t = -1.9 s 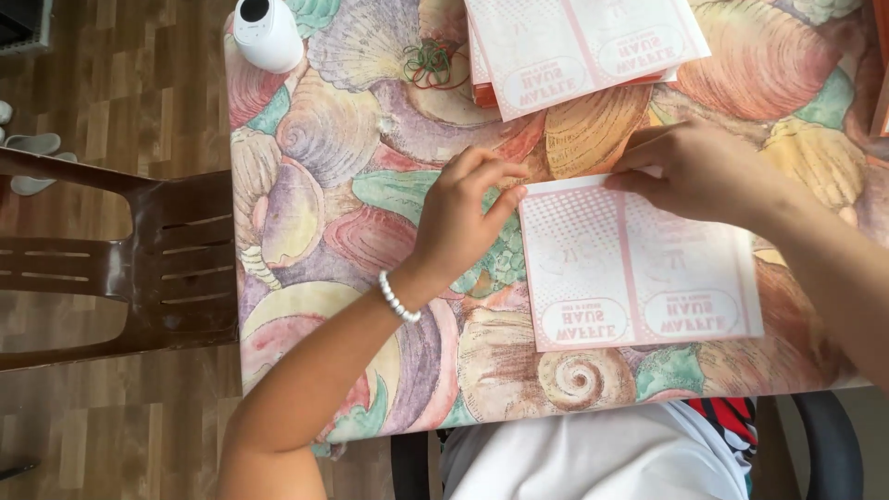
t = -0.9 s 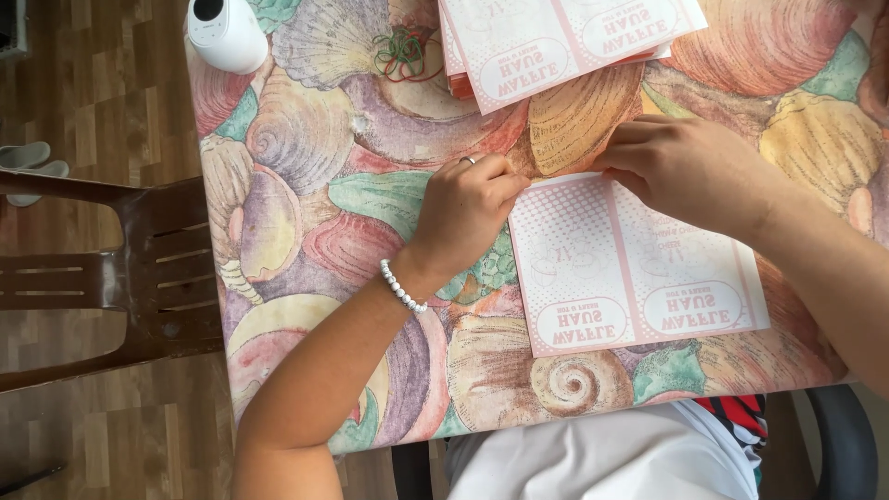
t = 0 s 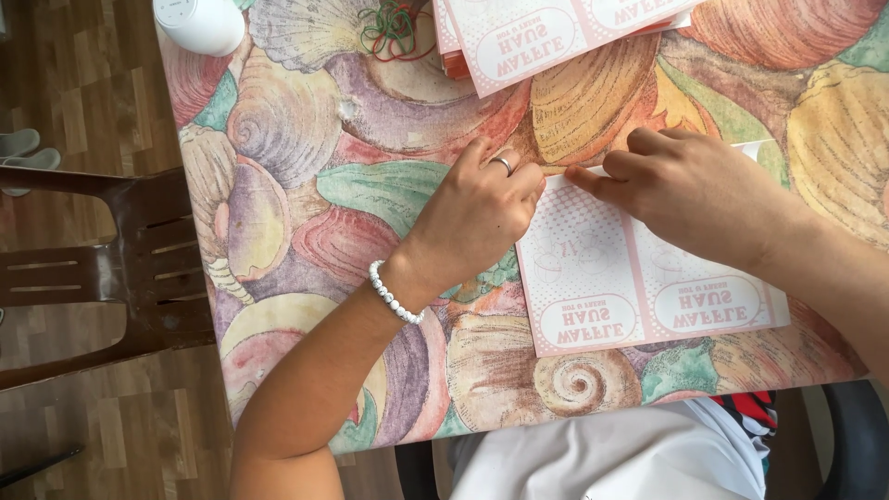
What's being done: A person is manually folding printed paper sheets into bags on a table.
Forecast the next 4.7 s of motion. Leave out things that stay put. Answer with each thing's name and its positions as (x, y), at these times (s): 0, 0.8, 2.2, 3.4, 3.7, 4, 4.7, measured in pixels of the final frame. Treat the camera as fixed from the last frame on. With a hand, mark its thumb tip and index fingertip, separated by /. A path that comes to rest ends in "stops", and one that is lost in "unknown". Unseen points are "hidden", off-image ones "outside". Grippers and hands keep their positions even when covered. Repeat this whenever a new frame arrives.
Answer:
left hand: (529, 180)/(514, 203) (505, 194)/(507, 201) (550, 217)/(593, 173) (592, 217)/(607, 174) (583, 201)/(605, 169) (566, 203)/(592, 175) (647, 215)/(631, 147)
right hand: (633, 181)/(578, 174) (622, 185)/(558, 176) (691, 165)/(686, 164) (703, 179)/(673, 168) (741, 162)/(708, 163) (654, 177)/(633, 180) (819, 118)/(785, 106)

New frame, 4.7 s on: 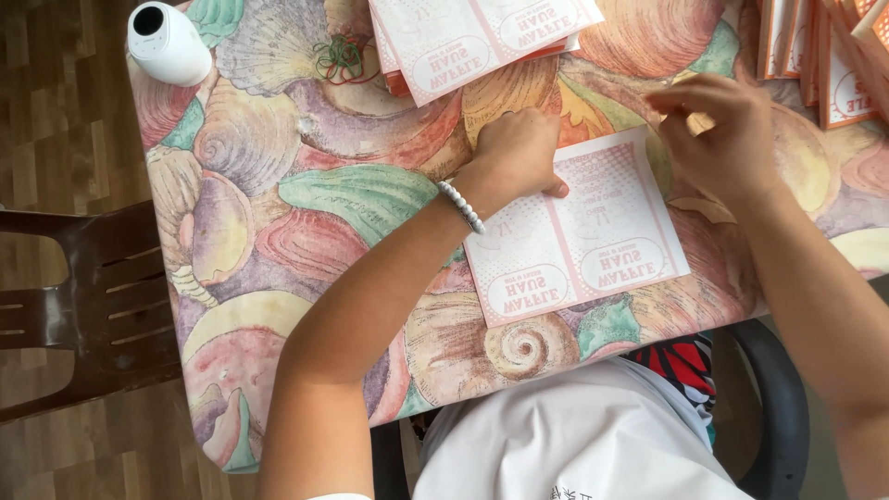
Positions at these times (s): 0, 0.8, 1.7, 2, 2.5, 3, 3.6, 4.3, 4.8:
orange and white printed paper sheet: (567, 228) (614, 132) (550, 240) (540, 237) stops
left hand: (567, 201)/(547, 147) (517, 166)/(519, 172) (425, 180)/(425, 178) (457, 219)/(443, 189) (455, 217)/(437, 173) (456, 218)/(443, 172) (454, 218)/(439, 175) (456, 214)/(440, 170) (458, 210)/(464, 153)
right hand: (673, 109)/(649, 102) (751, 26)/(714, 28) (457, 142)/(459, 143) (452, 159)/(445, 150) (454, 165)/(450, 157) (473, 176)/(480, 179) (478, 177)/(489, 185) (479, 178)/(469, 178) (513, 171)/(487, 171)

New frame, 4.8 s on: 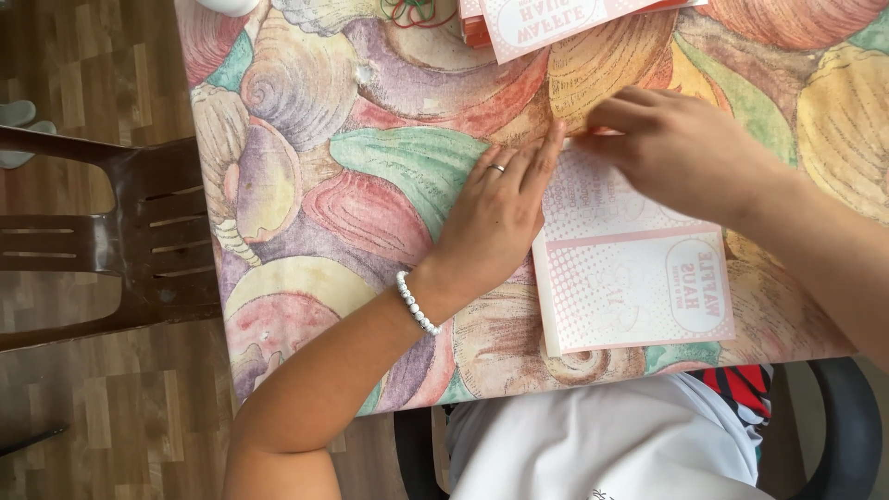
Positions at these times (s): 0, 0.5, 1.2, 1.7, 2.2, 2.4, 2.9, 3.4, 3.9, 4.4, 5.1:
orange and white printed paper sheet: (633, 236) (633, 238) (637, 234) (637, 236) (635, 237) (632, 240) (633, 236) (634, 240) (635, 237) (679, 147) (693, 160)
left hand: (537, 191)/(560, 127) (536, 194)/(560, 138) (552, 174)/(590, 130) (555, 183)/(589, 131) (551, 178)/(587, 134) (551, 176)/(582, 139) (551, 175)/(579, 141) (557, 155)/(548, 137) (540, 155)/(544, 145) (569, 102)/(554, 74) (563, 129)/(574, 110)
right hand: (608, 151)/(576, 148) (675, 144)/(656, 144) (684, 140)/(621, 133) (703, 134)/(685, 134) (687, 137)/(663, 128) (713, 143)/(684, 135) (627, 156)/(616, 155) (706, 125)/(683, 134) (730, 98)/(738, 57) (716, 128)/(723, 94) (753, 117)/(758, 93)

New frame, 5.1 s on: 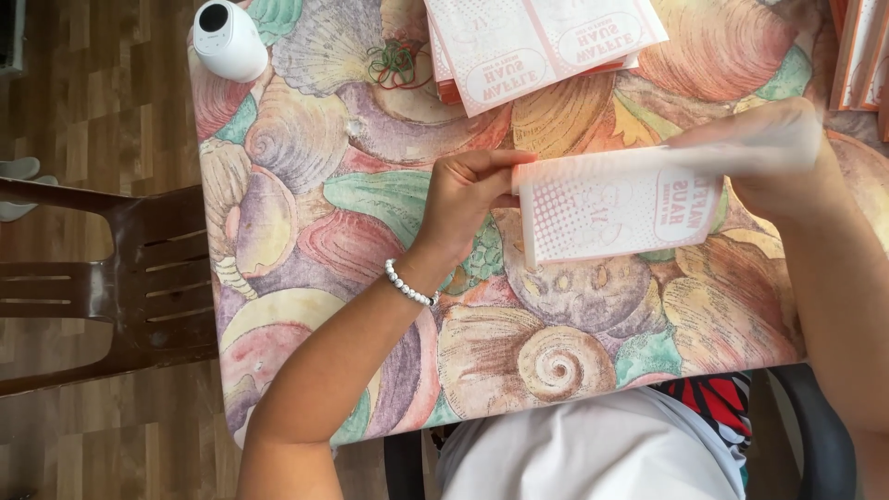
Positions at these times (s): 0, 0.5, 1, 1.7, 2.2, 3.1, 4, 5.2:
orange and white printed paper sheet: (632, 194) (609, 187) (572, 188) (609, 173) (589, 195) (570, 212) (602, 212) (591, 225)
left hand: (522, 171)/(530, 156) (511, 143)/(508, 138) (545, 173)/(529, 131) (542, 179)/(542, 154) (526, 177)/(535, 167) (513, 181)/(526, 179) (559, 229)/(553, 179) (540, 198)/(540, 182)
right hand: (677, 158)/(678, 139) (705, 177)/(682, 140) (563, 188)/(560, 99) (594, 176)/(612, 138) (642, 204)/(690, 118) (635, 234)/(641, 155) (650, 167)/(670, 162) (650, 180)/(669, 167)

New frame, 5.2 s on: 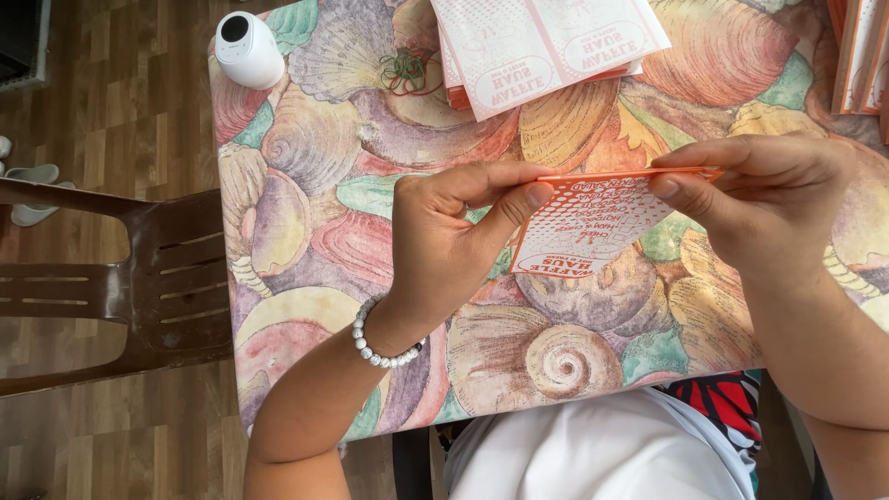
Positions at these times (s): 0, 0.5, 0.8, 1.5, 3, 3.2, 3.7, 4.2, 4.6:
orange and white printed paper sheet: (594, 218) (579, 207) (587, 203) (582, 226) (643, 200) (642, 203) stops
left hand: (545, 189)/(545, 175) (521, 169)/(519, 155) (526, 172)/(528, 164) (519, 164)/(520, 161) (569, 236)/(585, 186) (570, 237)/(586, 184) (570, 242)/(587, 184) stops
right hand: (652, 176)/(669, 163) (654, 174)/(665, 139) (661, 167)/(680, 139) (597, 133)/(603, 122) (608, 256)/(593, 246) (635, 262)/(606, 251) (683, 265)/(654, 251) (661, 267)/(629, 252) (705, 270)/(684, 252)

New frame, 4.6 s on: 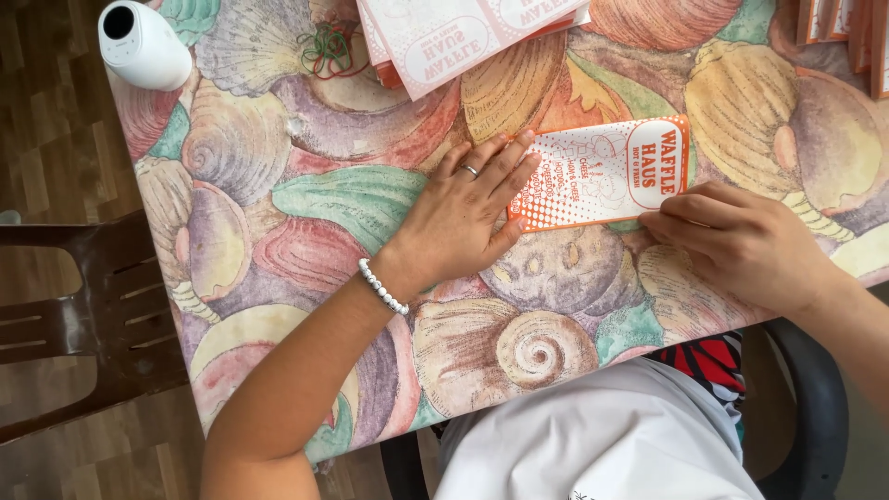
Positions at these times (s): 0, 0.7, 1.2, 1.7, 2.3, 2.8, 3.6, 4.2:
orange and white printed paper sheet: (597, 175) (579, 179) (588, 174) (582, 172) (595, 180) outside hidden hidden
orange and white printed paper sheet: (483, 17) (483, 17) (483, 17) (483, 17) (483, 17) (483, 17) outside outside
left hand: (525, 225)/(538, 157) (519, 226)/(535, 155) (524, 223)/(534, 156) (523, 228)/(533, 157) (522, 229)/(541, 172) (490, 137)/(466, 71) (406, 29)/(413, 21) (395, 23)/outside
right hand: (668, 236)/(646, 219) (596, 144)/(581, 138) (622, 240)/(594, 218) (572, 179)/(548, 147) (584, 122)/(582, 112) (871, 3)/outside (447, 21)/(446, 23) (442, 6)/(445, 2)

